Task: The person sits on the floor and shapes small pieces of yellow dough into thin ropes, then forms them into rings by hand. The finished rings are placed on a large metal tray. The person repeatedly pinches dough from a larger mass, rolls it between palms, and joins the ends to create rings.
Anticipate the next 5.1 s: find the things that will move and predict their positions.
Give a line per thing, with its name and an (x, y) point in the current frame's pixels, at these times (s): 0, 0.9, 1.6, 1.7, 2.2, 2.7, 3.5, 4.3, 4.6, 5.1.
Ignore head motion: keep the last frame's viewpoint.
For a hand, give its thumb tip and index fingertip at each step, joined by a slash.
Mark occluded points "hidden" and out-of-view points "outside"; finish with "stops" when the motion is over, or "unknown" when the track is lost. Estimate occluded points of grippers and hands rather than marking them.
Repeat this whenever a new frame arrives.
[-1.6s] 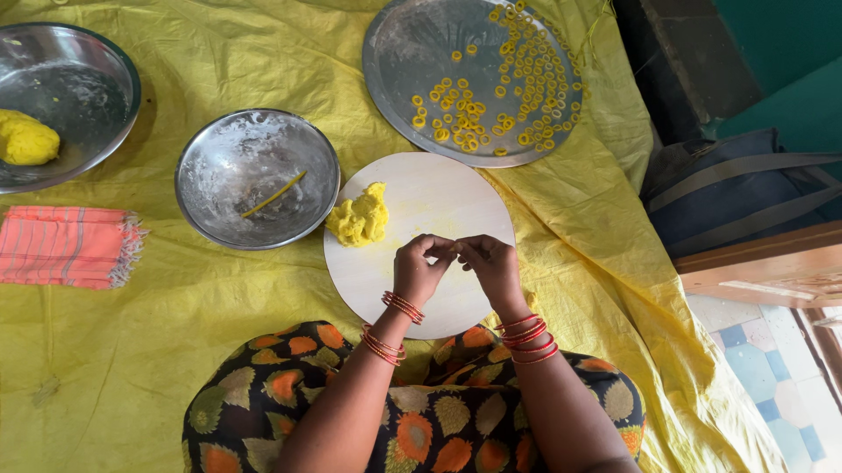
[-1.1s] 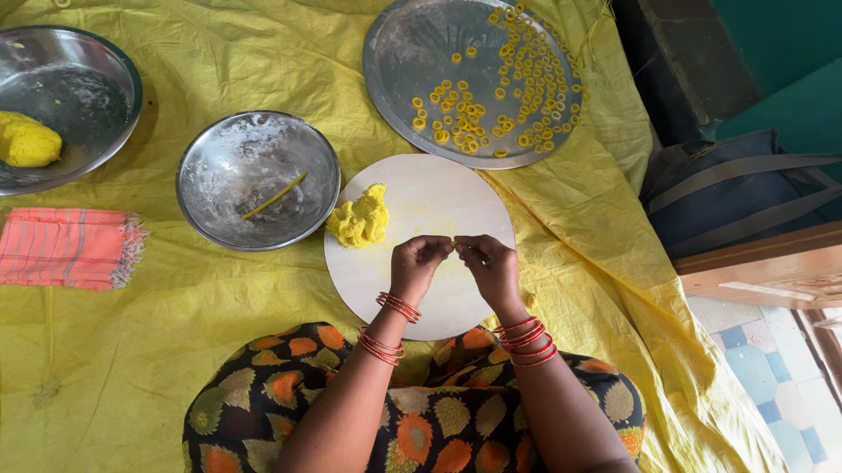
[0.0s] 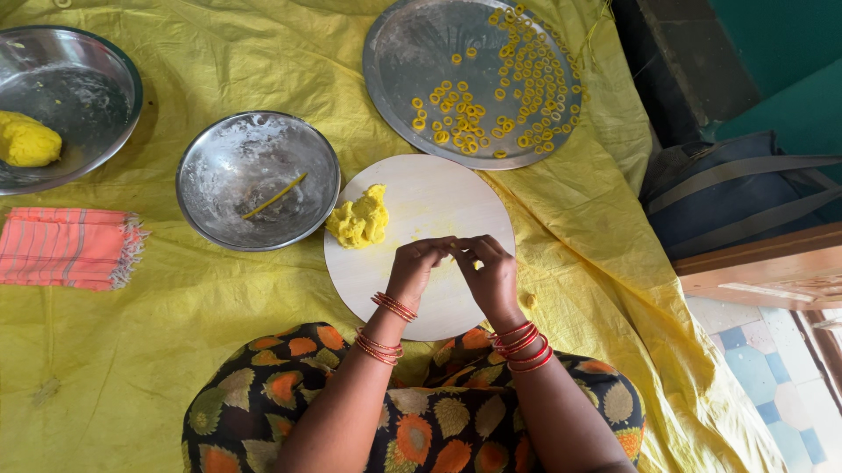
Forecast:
yellow dough piece (thin rope / ring): (454, 250) (416, 266) hidden hidden hidden (398, 267) (391, 266) (409, 263) (451, 250) (460, 239)
left hand: (442, 250)/(453, 242) (359, 224)/(419, 194) (347, 231)/(396, 190) (358, 233)/(409, 197) (352, 235)/(409, 197) (321, 231)/(373, 183) (324, 232)/(376, 185) (344, 224)/(402, 192) (420, 228)/(455, 238) (437, 244)/(445, 234)
right hand: (456, 248)/(458, 243) (407, 294)/(410, 275) (396, 329)/(406, 255) (398, 306)/(421, 236) (398, 309)/(416, 238) (449, 306)/(437, 244) (392, 339)/(396, 264) (431, 273)/(433, 259) (470, 247)/(468, 241) (486, 240)/(484, 229)

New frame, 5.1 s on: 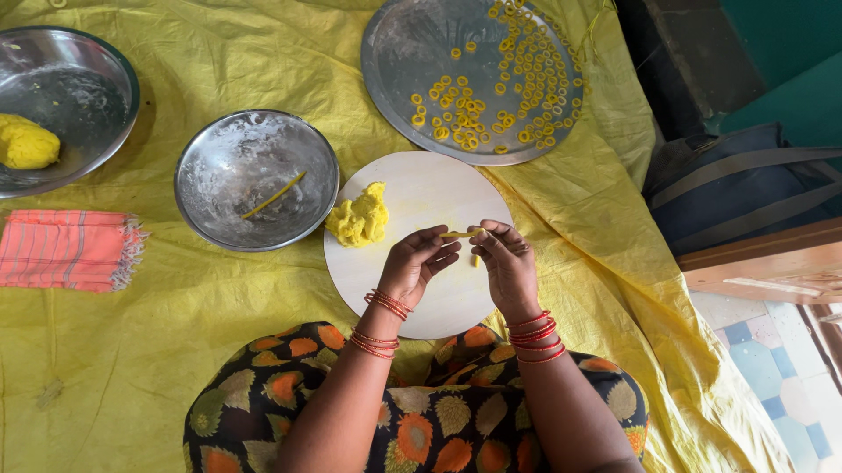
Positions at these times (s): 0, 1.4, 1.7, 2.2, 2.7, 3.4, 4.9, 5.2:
yellow dough piece (thin rope / ring): (460, 234) (454, 252) (451, 257) stops
left hand: (437, 240)/(446, 230) (447, 243)/(453, 244) (445, 244)/(451, 251) (445, 244)/(455, 249) (445, 245)/(449, 244) stops
right hand: (486, 235)/(484, 224) (461, 246)/(459, 240) (458, 253)/(455, 242) (462, 255)/(461, 245) (459, 252)/(454, 239) (459, 259)/(456, 251) (456, 257)/(455, 242) (461, 255)/(457, 240)

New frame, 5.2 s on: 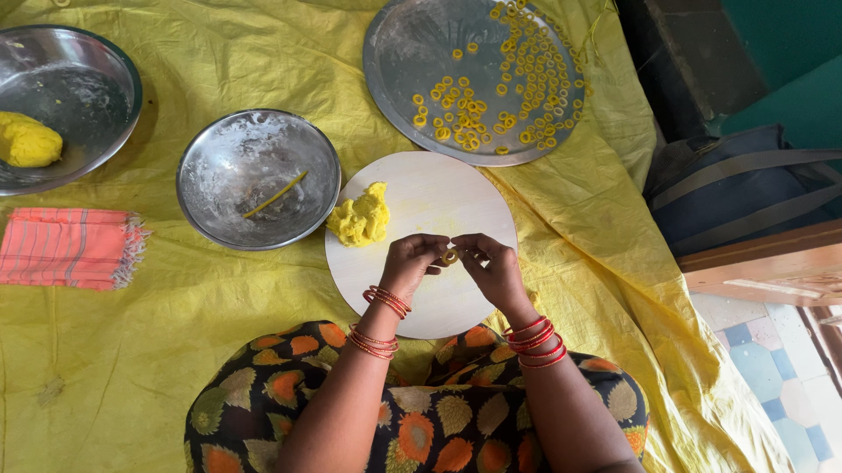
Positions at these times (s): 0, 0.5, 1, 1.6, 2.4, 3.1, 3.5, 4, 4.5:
yellow dough piece (thin rope / ring): (449, 256) (453, 253) (455, 259) (457, 253) (453, 251) (464, 246) (461, 259) hidden hidden
right hand: (462, 255)/(457, 240) (465, 251)/(461, 243) (459, 256)/(457, 248) (461, 253)/(459, 246) (459, 254)/(458, 237) (472, 245)/(463, 235) (468, 249)/(460, 248) (540, 132)/(541, 116) (474, 263)/(480, 256)

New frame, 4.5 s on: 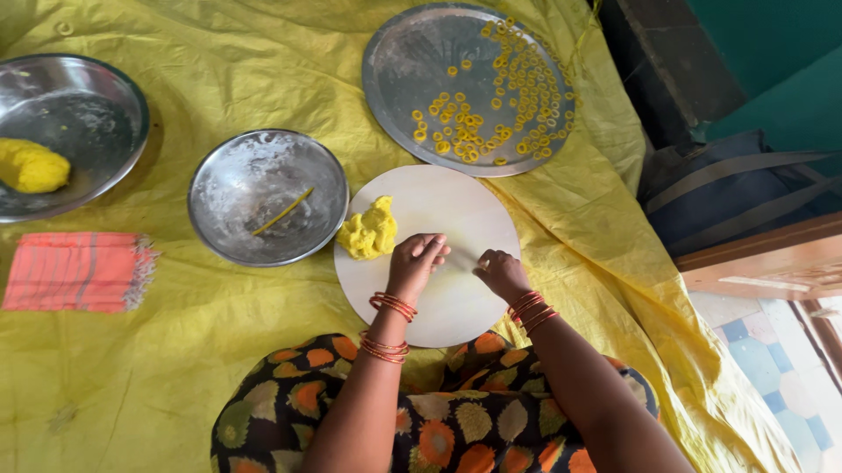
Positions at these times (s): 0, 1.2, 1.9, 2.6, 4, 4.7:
small yellow dough piece: (480, 267) hidden hidden hidden (448, 247) (433, 255)
left hand: (441, 241)/(445, 245) (394, 267)/(373, 265) (398, 260)/(386, 253) (392, 262)/(384, 255) (410, 236)/(435, 225) (400, 240)/(425, 214)
right hand: (477, 270)/(483, 264) (386, 228)/(379, 224) (393, 237)/(392, 233) (384, 244)/(385, 232) (461, 273)/(453, 250) (439, 297)/(437, 255)

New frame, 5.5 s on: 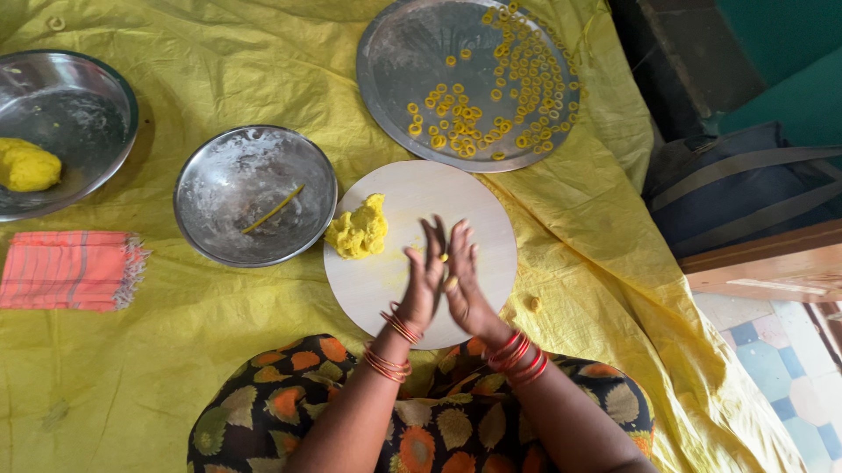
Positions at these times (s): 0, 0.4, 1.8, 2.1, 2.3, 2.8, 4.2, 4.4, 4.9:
small yellow dough piece: (443, 258) (384, 272) hidden hidden hidden (303, 231) hidden hidden (353, 222)
left hand: (404, 253)/(425, 216) (329, 238)/(374, 205) (442, 260)/(452, 274) (419, 254)/(422, 266) (327, 231)/(341, 231) (288, 224)/(301, 213) (305, 219)/(307, 209) (311, 219)/(312, 211) (337, 221)/(353, 206)
right hand: (448, 281)/(458, 227) (431, 325)/(398, 278) (450, 270)/(455, 263) (468, 251)/(473, 244) (456, 253)/(456, 248) (398, 264)/(380, 233) (379, 244)/(383, 213) (397, 222)/(393, 211) (431, 219)/(424, 210)

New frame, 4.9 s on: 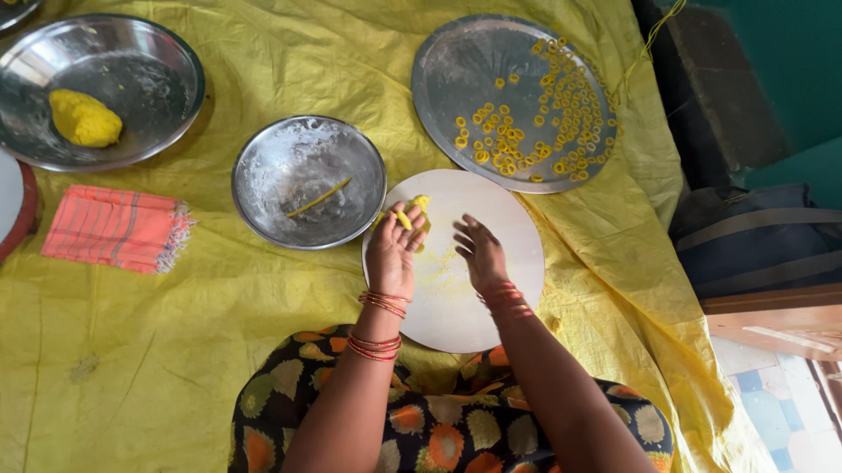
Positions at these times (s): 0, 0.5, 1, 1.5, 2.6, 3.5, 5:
small yellow dough piece: (403, 219) (481, 260) (483, 266) (488, 266) (454, 273) (471, 277) (464, 271)
left hand: (389, 216)/(403, 204) (477, 260)/(478, 253) (478, 261)/(478, 262) (479, 269)/(483, 260) (427, 240)/(431, 214) (435, 252)/(454, 231) (411, 248)/(449, 224)
right hand: (468, 228)/(460, 219) (504, 269)/(501, 263) (489, 272)/(494, 263) (499, 268)/(497, 262) (467, 327)/(463, 274) (476, 311)/(485, 251) (468, 318)/(480, 244)

